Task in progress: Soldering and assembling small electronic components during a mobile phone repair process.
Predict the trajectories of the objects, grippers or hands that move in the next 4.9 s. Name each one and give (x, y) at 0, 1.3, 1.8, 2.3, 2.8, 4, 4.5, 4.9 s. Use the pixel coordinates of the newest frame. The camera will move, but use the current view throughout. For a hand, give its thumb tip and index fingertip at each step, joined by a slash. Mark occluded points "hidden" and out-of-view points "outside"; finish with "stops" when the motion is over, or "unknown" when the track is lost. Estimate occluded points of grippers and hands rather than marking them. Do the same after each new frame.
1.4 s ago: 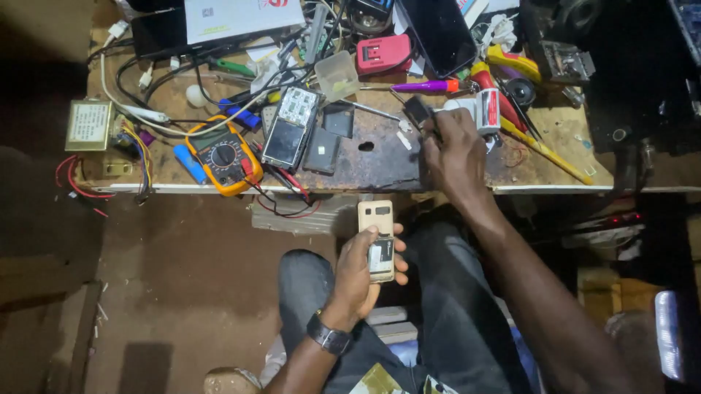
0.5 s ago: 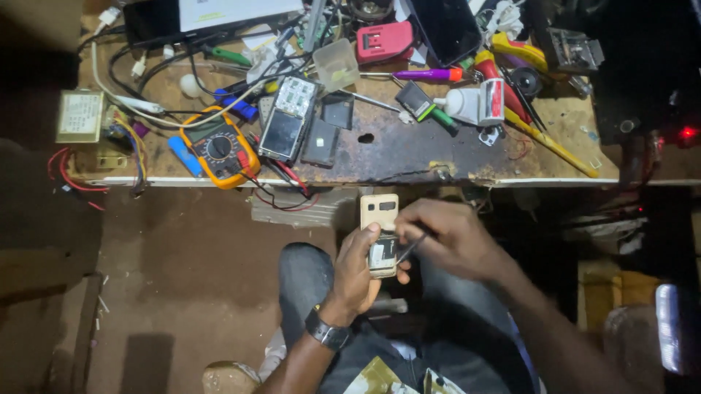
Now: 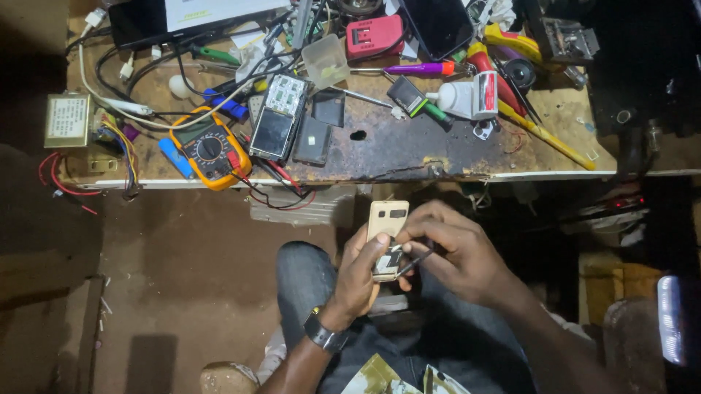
black charging cable: (414, 263) (394, 272) (386, 259) (398, 273) (404, 275) (411, 250) (399, 263) (408, 259)
left hand: (385, 233)/(397, 227) (370, 234)/(394, 220) (372, 241)/(387, 208) (395, 263)/(393, 232) (402, 253)/(395, 236) (401, 249)/(398, 238) (371, 241)/(397, 232) (386, 245)/(398, 238)
right hand: (403, 247)/(401, 240) (394, 262)/(391, 249) (398, 253)/(391, 244) (399, 256)/(390, 240) (406, 258)/(400, 236) (411, 244)/(402, 227) (405, 256)/(398, 238) (414, 255)/(403, 248)

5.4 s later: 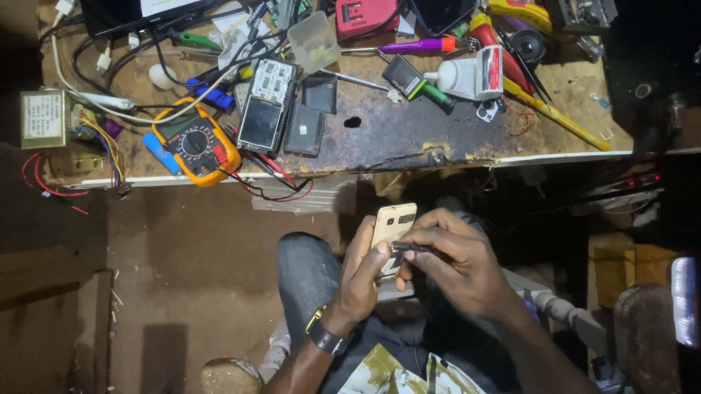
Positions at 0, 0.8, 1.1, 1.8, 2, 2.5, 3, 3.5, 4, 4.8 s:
gold and black keypad phone: (392, 240) (390, 238) (391, 240) (392, 240) (391, 240) (390, 240) (390, 243) (391, 242) (389, 241) (348, 225)
black charging cable: (409, 247) (402, 261) (411, 242) (416, 231) (409, 231) (408, 231) (409, 234) (406, 231) (407, 231) (402, 275)
left hand: (386, 246)/(403, 233) (401, 257)/(400, 234) (402, 253)/(401, 225) (401, 253)/(402, 231) (397, 252)/(400, 231) (387, 235)/(396, 237) (388, 238)/(395, 247) (390, 238)/(398, 243) (376, 241)/(396, 236) (338, 215)/(361, 229)
right hand: (410, 254)/(399, 242) (410, 256)/(402, 238) (407, 250)/(409, 214) (405, 246)/(402, 224) (404, 243)/(402, 220) (405, 241)/(402, 222) (402, 240)/(404, 228) (400, 246)/(400, 233) (399, 246)/(402, 231) (406, 286)/(414, 283)

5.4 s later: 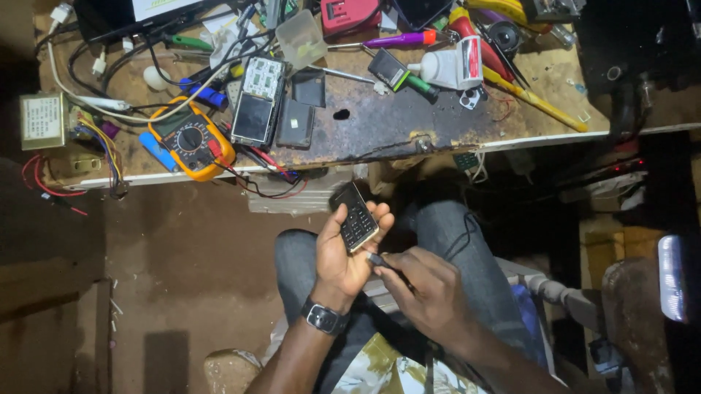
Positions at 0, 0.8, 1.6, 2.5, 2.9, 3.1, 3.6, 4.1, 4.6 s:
gold and black keypad phone: (354, 218) (350, 217) (347, 216) (345, 213) (348, 215) (342, 212) (346, 216) (403, 232) (490, 183)
black charging cable: (379, 260) (373, 259) (375, 257) (376, 255) (380, 254) (386, 248) (386, 250) hidden hidden
left hand: (343, 207)/(371, 205) (338, 207)/(368, 206) (334, 208)/(367, 203) (340, 212)/(350, 203) (341, 215)/(350, 203) (321, 211)/(338, 181) (345, 212)/(349, 200) (404, 232)/(415, 209) (411, 234)/(418, 226)
right hand: (379, 271)/(383, 262) (379, 265)/(381, 273) (380, 260)/(381, 286) (381, 261)/(386, 287) (381, 261)/(388, 281) (383, 265)/(391, 246) (389, 257)/(391, 255) (412, 248)/(409, 239) (496, 191)/(495, 173)

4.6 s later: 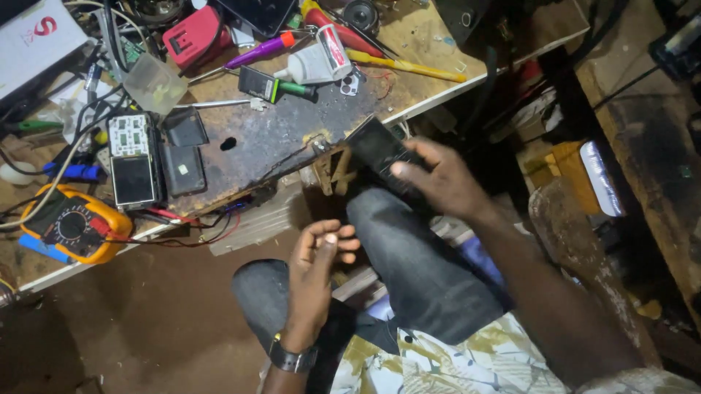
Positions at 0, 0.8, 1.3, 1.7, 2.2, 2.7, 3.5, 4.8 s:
gold and black keypad phone: (390, 160) (415, 54) (438, 41) (437, 49) (436, 51) (421, 50) stops
left hand: (331, 236)/(339, 224) (342, 238)/(349, 229) (341, 238)/(347, 230) (344, 239)/(348, 232) (345, 240)/(350, 233) (344, 240)/(349, 234) (341, 240)/(346, 237) (208, 222)/(199, 206)
right hand: (395, 167)/(394, 148) (419, 59)/(420, 59) (441, 45)/(442, 41) (445, 54)/(441, 51) (442, 56)/(442, 54) (423, 52)/(426, 47) (432, 71)/(439, 55) (192, 176)/(192, 167)

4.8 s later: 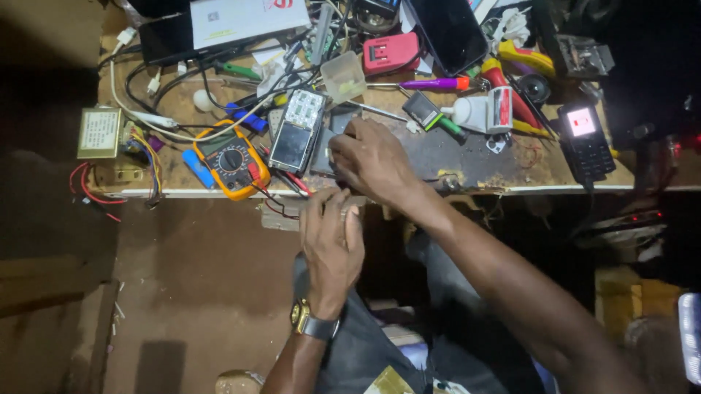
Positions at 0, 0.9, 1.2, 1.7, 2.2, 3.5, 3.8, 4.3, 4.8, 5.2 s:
larger dark phone cover piece: (324, 155) (324, 155) (324, 155) (324, 155) (324, 155) (324, 155) (324, 155) (324, 155) (342, 167) (335, 171)
smaller dark phone cover piece: (344, 119) (344, 119) (344, 119) (344, 119) (344, 119) (344, 119) (344, 119) (344, 119) (344, 122) (383, 113)
small SIM card: hidden hidden (341, 163) hidden hidden hidden hidden hidden (589, 121) (589, 121)
left hand: (353, 209)/(349, 192) (356, 210)/(347, 188) (358, 209)/(348, 184) (356, 208)/(347, 186) (358, 208)/(348, 183) (358, 210)/(352, 186) (359, 212)/(351, 186) (356, 210)/(347, 180) (349, 193)/(342, 186) (324, 184)/(323, 178)
right hand: (337, 161)/(342, 154) (346, 166)/(350, 164) (354, 162)/(351, 164) (352, 167)/(355, 170) (376, 134)/(374, 134) (596, 140)/(600, 122) (602, 142)/(599, 115) (528, 150)/(521, 145) (354, 122)/(366, 113) (391, 121)/(381, 108)

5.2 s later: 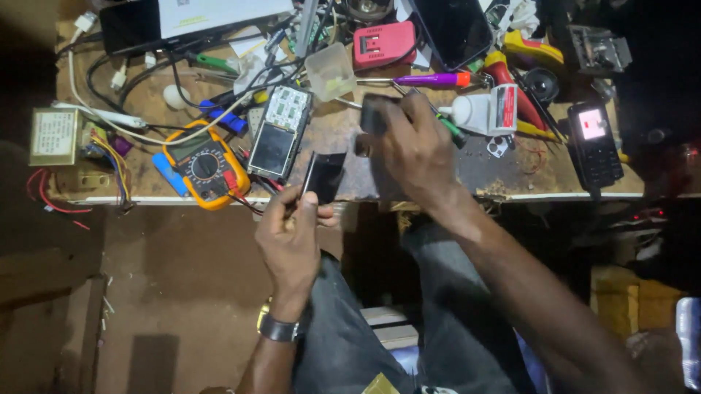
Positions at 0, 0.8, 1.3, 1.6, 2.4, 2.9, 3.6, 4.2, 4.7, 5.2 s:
larger dark phone cover piece: (323, 178) (374, 176) (378, 174) (377, 174) (380, 171) (378, 171) (380, 170) (358, 167) (418, 229) (385, 167)
smaller dark phone cover piece: (377, 114) (423, 158) (408, 158) (406, 157) (405, 158) (407, 159) (407, 158) (423, 159) (441, 164) (413, 158)
left hand: (310, 195)/(309, 188) (386, 199)/(361, 160) (385, 199)/(368, 156) (384, 198)/(371, 154) (391, 195)/(378, 148) (390, 197)/(383, 149) (394, 192)/(384, 152) (377, 175)/(365, 139) (439, 245)/(431, 204) (401, 176)/(390, 139)
right hand: (386, 123)/(374, 109) (443, 182)/(429, 164) (418, 176)/(411, 150) (417, 176)/(408, 150) (416, 178)/(407, 151) (414, 179)/(408, 151) (411, 177)/(405, 149) (425, 177)/(428, 143) (440, 186)/(450, 153) (421, 179)/(420, 141)

